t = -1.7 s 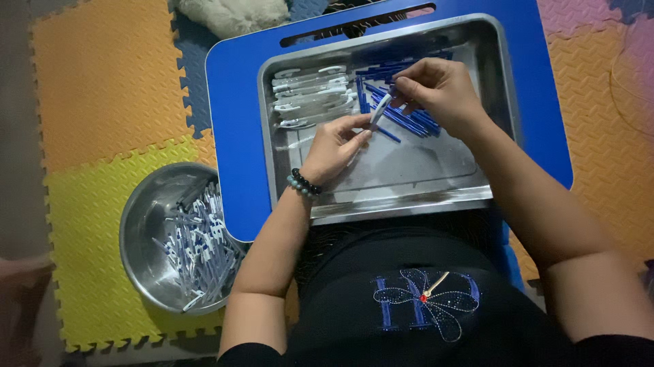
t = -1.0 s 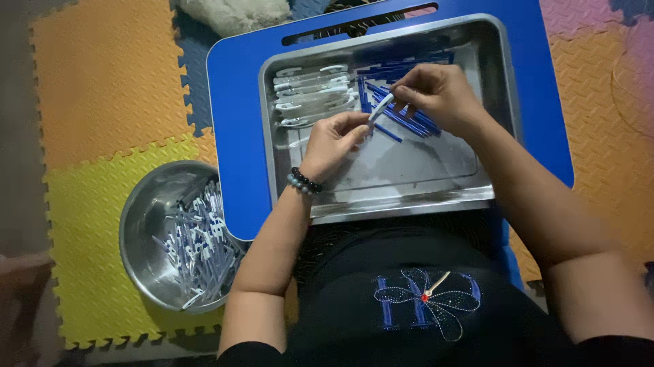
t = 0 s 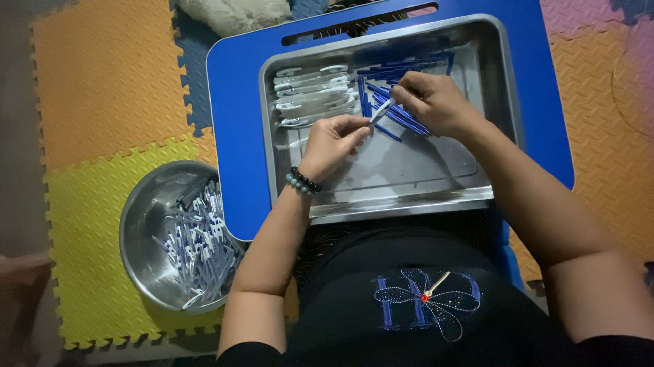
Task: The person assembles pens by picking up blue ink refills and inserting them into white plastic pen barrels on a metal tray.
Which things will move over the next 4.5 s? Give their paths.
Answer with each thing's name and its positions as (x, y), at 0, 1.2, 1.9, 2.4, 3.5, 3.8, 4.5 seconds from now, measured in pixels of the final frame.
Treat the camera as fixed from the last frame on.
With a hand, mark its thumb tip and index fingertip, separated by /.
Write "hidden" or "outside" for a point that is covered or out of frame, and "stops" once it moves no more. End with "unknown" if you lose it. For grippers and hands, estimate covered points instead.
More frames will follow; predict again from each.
white pen barrel: (376, 117) (181, 201) hidden hidden hidden hidden hidden
blue ink refill: (379, 114) (181, 201) hidden hidden hidden hidden hidden
white pen barrel: hidden (326, 131) (328, 130) (378, 126) (370, 121) (370, 119) (377, 125)
left hand: (368, 129)/(369, 119) (180, 218)/(180, 205) (307, 139)/(329, 127) (374, 144)/(377, 121) (371, 133)/(366, 111) (369, 132)/(365, 110) (375, 141)/(376, 121)
right hand: (393, 89)/(400, 101) (406, 101)/(409, 96) (410, 95)/(407, 87) (400, 84)/(402, 77) (402, 99)/(406, 98) (404, 97)/(412, 95) (402, 80)/(413, 37)

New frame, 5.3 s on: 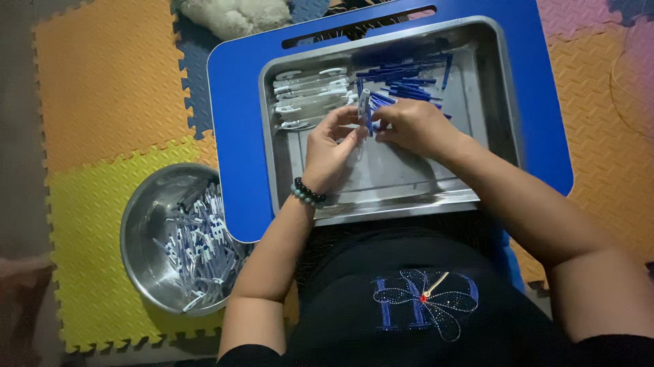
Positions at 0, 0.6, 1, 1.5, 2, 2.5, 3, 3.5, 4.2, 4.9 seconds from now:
white pen barrel: (364, 116) (370, 121) (372, 122) (373, 121) (373, 118) (373, 119) (374, 121) (246, 133) hidden hidden
blue ink refill: (382, 131) (401, 79) (395, 87) (392, 96) (383, 106) (378, 113) (377, 117) (246, 133) hidden hidden
left hand: (366, 129)/(360, 107) (370, 138)/(369, 120) (369, 139)/(371, 121) (369, 136)/(372, 121) (367, 134)/(369, 124) (367, 135)/(370, 126) (367, 137)/(371, 128) (245, 150)/(244, 134) (270, 124)/(274, 110) (310, 115)/(320, 99)
right hand: (381, 133)/(376, 121) (410, 77)/(405, 65) (406, 84)/(402, 70) (403, 83)/(401, 79) (394, 96)/(389, 93) (394, 101)/(392, 99) (398, 104)/(392, 100) (400, 103)/(399, 98) (429, 80)/(436, 73) (424, 78)/(417, 63)

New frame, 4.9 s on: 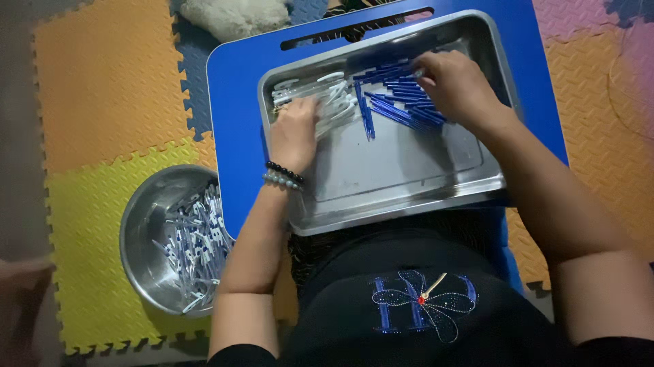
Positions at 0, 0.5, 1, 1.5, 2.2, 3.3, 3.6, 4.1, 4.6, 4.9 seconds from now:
white pen barrel: (317, 108) (369, 111) (371, 114) (357, 111) (357, 120) (375, 134) (367, 126) (363, 118) (361, 126) (368, 128)
blue ink refill: hidden hidden hidden hidden (396, 77) (406, 63) hidden hidden hidden hidden
left hand: (307, 117)/(317, 101) (370, 133)/(373, 104) (368, 135)/(372, 109) (356, 127)/(352, 94) (369, 141)/(356, 86) (376, 152)/(379, 112) (370, 144)/(366, 97) (368, 136)/(354, 86) (370, 138)/(355, 91) (373, 148)/(364, 99)
right hand: (420, 80)/(412, 65) (382, 91)/(381, 77) (379, 95)/(382, 89) (397, 105)/(397, 102) (399, 87)/(399, 79) (405, 74)/(416, 39) (393, 83)/(387, 73) (374, 102)/(380, 103) (388, 91)/(389, 53) (394, 81)/(393, 57)

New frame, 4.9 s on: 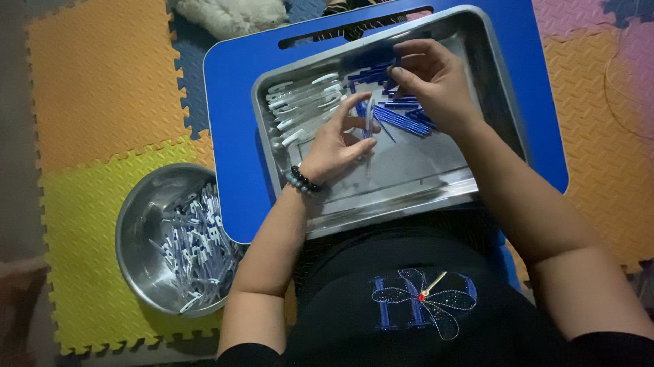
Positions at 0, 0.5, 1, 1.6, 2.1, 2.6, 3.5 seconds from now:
white pen barrel: (369, 124) (373, 123) (368, 115) (365, 109) (365, 109) (367, 110) (242, 120)
blue ink refill: (393, 67) (387, 82) (386, 87) (378, 95) (370, 105) (370, 107) (242, 120)
left hand: (374, 145)/(366, 95) (376, 143)/(373, 101) (367, 129)/(373, 116) (360, 123)/(365, 111) (362, 122)/(365, 110) (365, 125)/(368, 113) (244, 139)/(244, 124)
right hand: (397, 76)/(396, 52) (389, 83)/(391, 62) (395, 76)/(391, 69) (393, 83)/(390, 81) (385, 88)/(385, 91) (385, 87)/(386, 101) (475, 35)/(477, 30)

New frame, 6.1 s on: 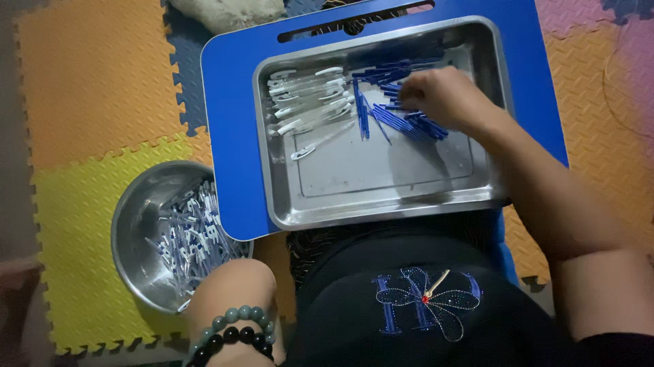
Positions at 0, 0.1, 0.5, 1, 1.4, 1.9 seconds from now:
white pen barrel: hidden hidden hidden hidden (323, 111) (375, 110)
left hand: outside (124, 10)/(117, 19) unknown
right hand: (405, 101)/(399, 97) (408, 113)/(400, 106) (399, 144)/(392, 133) (407, 156)/(402, 151) (406, 128)/(390, 118) (403, 83)/(403, 75)

